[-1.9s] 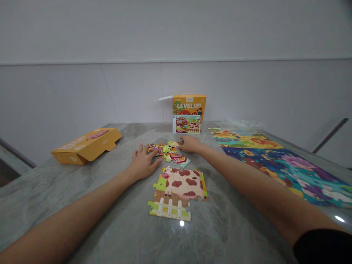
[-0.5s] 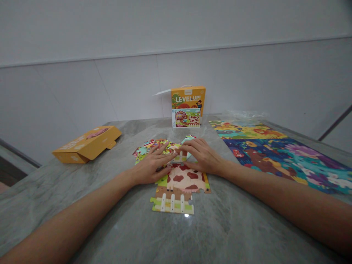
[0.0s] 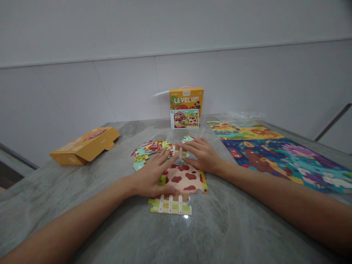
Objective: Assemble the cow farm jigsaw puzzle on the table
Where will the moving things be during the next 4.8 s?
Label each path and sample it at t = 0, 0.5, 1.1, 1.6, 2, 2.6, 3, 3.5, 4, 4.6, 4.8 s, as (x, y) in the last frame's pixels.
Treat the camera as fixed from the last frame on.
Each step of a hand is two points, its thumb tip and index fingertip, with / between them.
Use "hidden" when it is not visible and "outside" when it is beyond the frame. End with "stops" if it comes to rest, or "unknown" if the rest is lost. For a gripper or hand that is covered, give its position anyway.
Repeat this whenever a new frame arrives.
assembled cow puzzle section: (179, 184) (177, 184) (171, 177) stops
white fence corner puzzle piece: (183, 153) (185, 151) (189, 185) (188, 192) stops
left hand: (175, 190)/(180, 155) (173, 221)/(189, 183) (165, 208)/(179, 177) (164, 210)/(179, 176) (165, 208)/(180, 179) (171, 206)/(181, 197) stops
right hand: (183, 158)/(178, 146) (185, 155)/(180, 145) (198, 195)/(184, 184) (197, 203)/(186, 191) (197, 205)/(188, 193) (197, 205)/(189, 194) (197, 204)/(193, 196) (196, 206)/(191, 198) (196, 207)/(188, 195) stops

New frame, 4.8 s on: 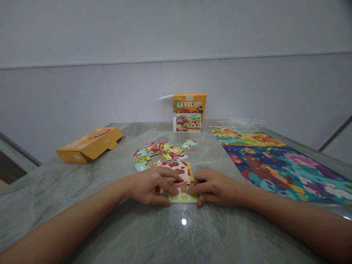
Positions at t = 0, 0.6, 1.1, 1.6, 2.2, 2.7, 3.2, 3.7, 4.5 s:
assembled cow puzzle section: (172, 177) (172, 178) (178, 185) (180, 188) (181, 191) stops
white fence corner puzzle piece: (188, 194) (188, 194) (197, 204) (200, 208) (202, 211) (203, 214) stops
light blue and green puzzle piece: (189, 144) (189, 144) (189, 144) (189, 144) (189, 144) (189, 144) (187, 145) (179, 147) (187, 146)
left hand: (170, 206)/(180, 200) (167, 174)/(165, 166) (168, 183)/(168, 172) (155, 172)/(157, 174) (155, 174)/(156, 176) (156, 176)/(156, 178) (162, 171)/(169, 164) (166, 186)/(174, 156) (167, 181)/(172, 163)
right hand: (196, 206)/(187, 196) (197, 203)/(189, 198) (196, 197)/(192, 196) (192, 192)/(186, 175) (193, 193)/(186, 176) (193, 187)/(188, 176) (190, 146)/(190, 142) (181, 154)/(179, 146) (186, 149)/(185, 145)

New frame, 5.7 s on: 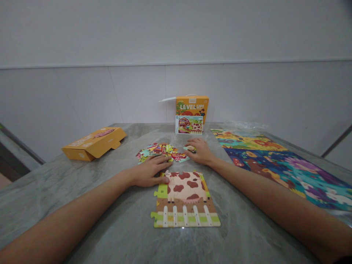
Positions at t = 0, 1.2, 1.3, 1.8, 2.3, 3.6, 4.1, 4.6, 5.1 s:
red barn roof puzzle piece: (180, 158) (190, 148) hidden hidden hidden hidden hidden hidden hidden
left hand: (169, 181)/(174, 165) (168, 175)/(170, 166) (168, 174)/(170, 166) (168, 176)/(172, 167) (170, 182)/(178, 170) (161, 158)/(163, 155) (168, 160)/(171, 156) (155, 157)/(157, 151) (169, 162)/(174, 149)
right hand: (185, 153)/(185, 148) (191, 147)/(189, 147) (185, 152)/(183, 148) (181, 157)/(181, 151) (181, 158)/(180, 152) (182, 154)/(182, 147) (180, 160)/(175, 153) (187, 149)/(188, 148) (177, 163)/(170, 156)

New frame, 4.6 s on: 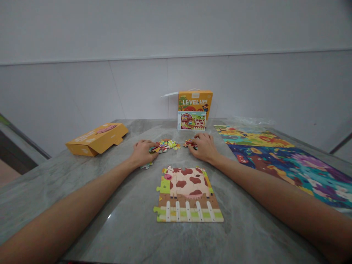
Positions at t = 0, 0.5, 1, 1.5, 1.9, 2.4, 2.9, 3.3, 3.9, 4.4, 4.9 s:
light blue sky puzzle piece: hidden hidden hidden hidden hidden hidden hidden hidden hidden (146, 139) (173, 151)
left hand: (157, 153)/(160, 147) (171, 158)/(177, 145) (158, 153)/(158, 146) (167, 154)/(170, 144) (168, 154)/(170, 141) (166, 153)/(166, 139) (161, 153)/(161, 140) (160, 152)/(161, 143) (157, 149)/(152, 138) (148, 143)/(144, 136) (174, 158)/(174, 142)
right hand: (189, 146)/(191, 144) (180, 159)/(172, 152) (192, 147)/(189, 144) (181, 156)/(176, 143) (184, 155)/(176, 146) (187, 149)/(185, 142) (186, 147)/(184, 142) (185, 147)/(184, 141) (189, 146)/(183, 142) (191, 146)/(186, 137) (183, 153)/(175, 153)

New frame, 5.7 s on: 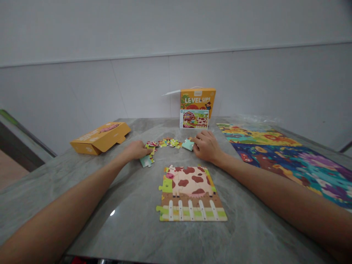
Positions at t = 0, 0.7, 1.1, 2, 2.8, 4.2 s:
green grass puzzle piece: (150, 154) (173, 155) (184, 155) (185, 160) (184, 160) (182, 162)
light blue and red puzzle piece: (146, 161) (139, 158) (139, 158) (139, 158) (139, 158) (142, 162)
left hand: (152, 150)/(143, 154) (168, 153)/(173, 150) (177, 167)/(179, 151) (176, 174)/(180, 162) (175, 175)/(183, 168) (152, 152)/(154, 152)
right hand: (194, 144)/(192, 143) (187, 149)/(188, 150) (182, 156)/(183, 156) (184, 157)/(182, 158) (185, 159)/(182, 159) (188, 160)/(183, 162)

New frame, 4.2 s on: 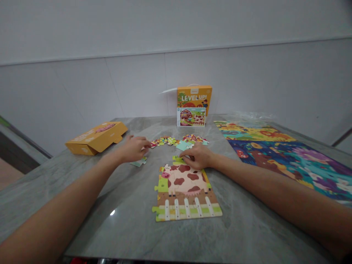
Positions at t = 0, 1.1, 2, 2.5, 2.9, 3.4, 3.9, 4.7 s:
light blue sky puzzle piece: (184, 146) (184, 146) (184, 146) (184, 146) (183, 145) (184, 145) (178, 151) (161, 139)
light blue and red puzzle piece: (139, 161) (157, 153) stops
left hand: (149, 151)/(152, 151) (150, 142)/(147, 139) (162, 152)/(167, 145) (166, 165)/(173, 155) (167, 164)/(173, 158) (167, 164)/(176, 154) (173, 158)/(177, 148) (158, 141)/(158, 135)
right hand: (185, 158)/(181, 160) (189, 145)/(184, 144) (188, 144)/(187, 139) (186, 146)/(186, 140) (184, 148)/(186, 139) (186, 141)/(187, 139) (181, 144)/(183, 143) (184, 144)/(184, 137)

